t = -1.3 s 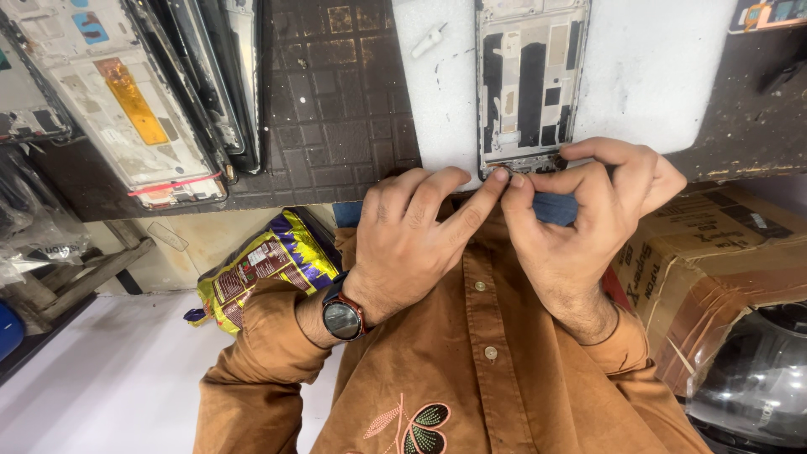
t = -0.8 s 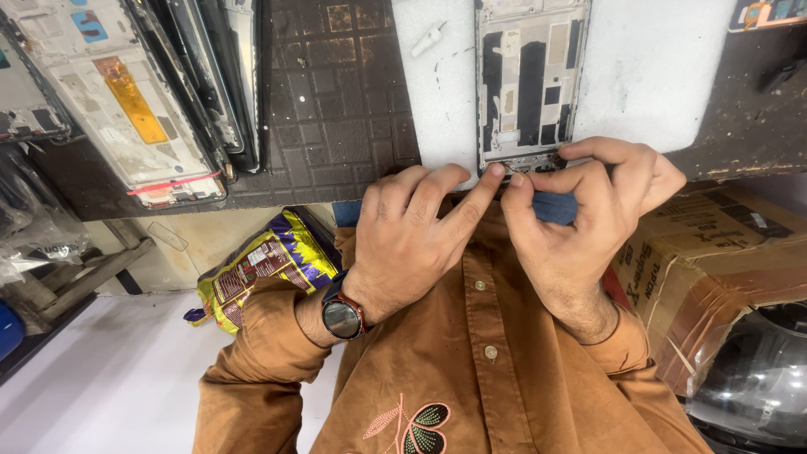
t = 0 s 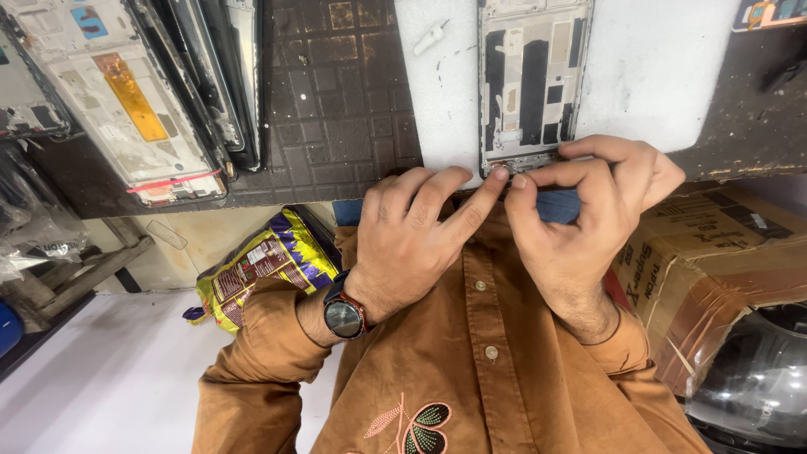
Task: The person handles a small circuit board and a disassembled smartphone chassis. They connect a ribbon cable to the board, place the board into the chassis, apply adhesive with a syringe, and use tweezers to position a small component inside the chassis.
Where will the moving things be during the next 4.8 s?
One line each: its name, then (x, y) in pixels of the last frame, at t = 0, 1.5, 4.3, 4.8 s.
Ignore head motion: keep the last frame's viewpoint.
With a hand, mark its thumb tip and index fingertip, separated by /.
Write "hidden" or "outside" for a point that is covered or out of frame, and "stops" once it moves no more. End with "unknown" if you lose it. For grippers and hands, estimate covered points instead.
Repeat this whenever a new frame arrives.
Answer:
left hand: (467, 208)/(502, 174) (468, 205)/(496, 166) (473, 208)/(482, 168) (473, 207)/(474, 173)

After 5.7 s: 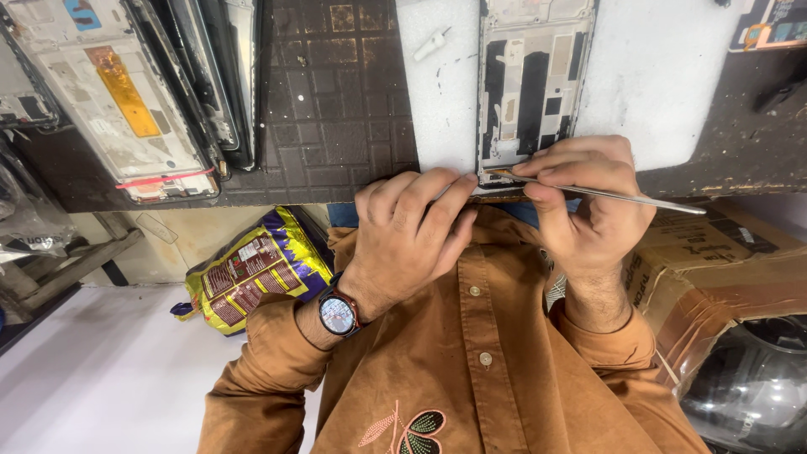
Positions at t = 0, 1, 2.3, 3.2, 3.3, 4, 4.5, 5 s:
metal tweezers: (603, 193) (612, 218) (620, 211) (632, 215) (632, 215) (630, 215) (638, 212) (636, 213)
left hand: (470, 211)/(471, 179) (465, 205)/(495, 179) (463, 208)/(501, 178) (463, 202)/(512, 172) (463, 202)/(513, 173) (463, 202)/(518, 169) (459, 198)/(518, 169) (471, 195)/(520, 170)
right hand: (525, 171)/(550, 170) (539, 199)/(570, 191) (548, 181)/(578, 183) (563, 182)/(597, 182) stops

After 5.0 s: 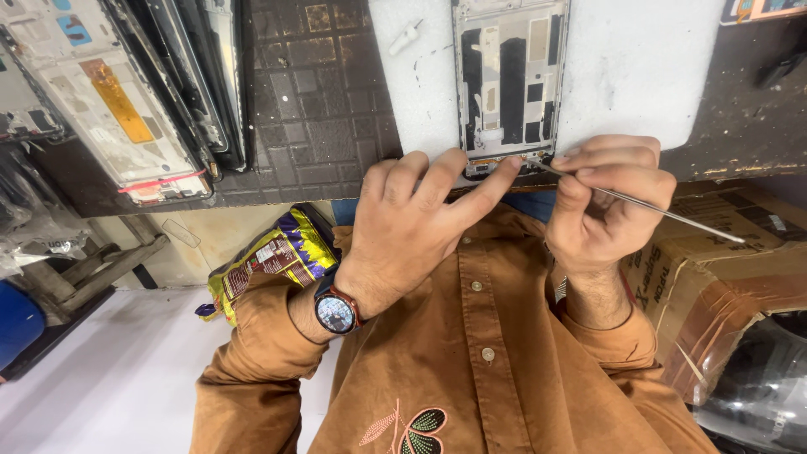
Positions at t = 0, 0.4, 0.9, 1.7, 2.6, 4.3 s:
metal tweezers: (637, 201) (629, 200) (636, 198) (616, 199) (623, 194) hidden
left hand: (464, 188)/(511, 160) (463, 188)/(512, 160) (467, 194)/(480, 166) (468, 196)/(475, 172) (467, 194)/(478, 169) (473, 188)/(461, 147)
right hand: (560, 170)/(593, 168) (554, 166)/(586, 167) (556, 167)/(591, 167) (540, 176)/(568, 170) (541, 171)/(571, 166) outside

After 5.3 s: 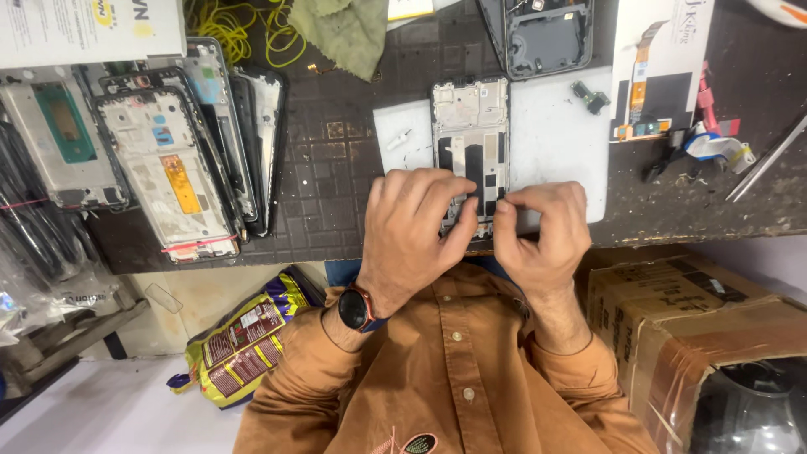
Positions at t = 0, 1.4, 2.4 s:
left hand: (470, 204)/(465, 185) (472, 208)/(466, 189) (408, 152)/(390, 132)

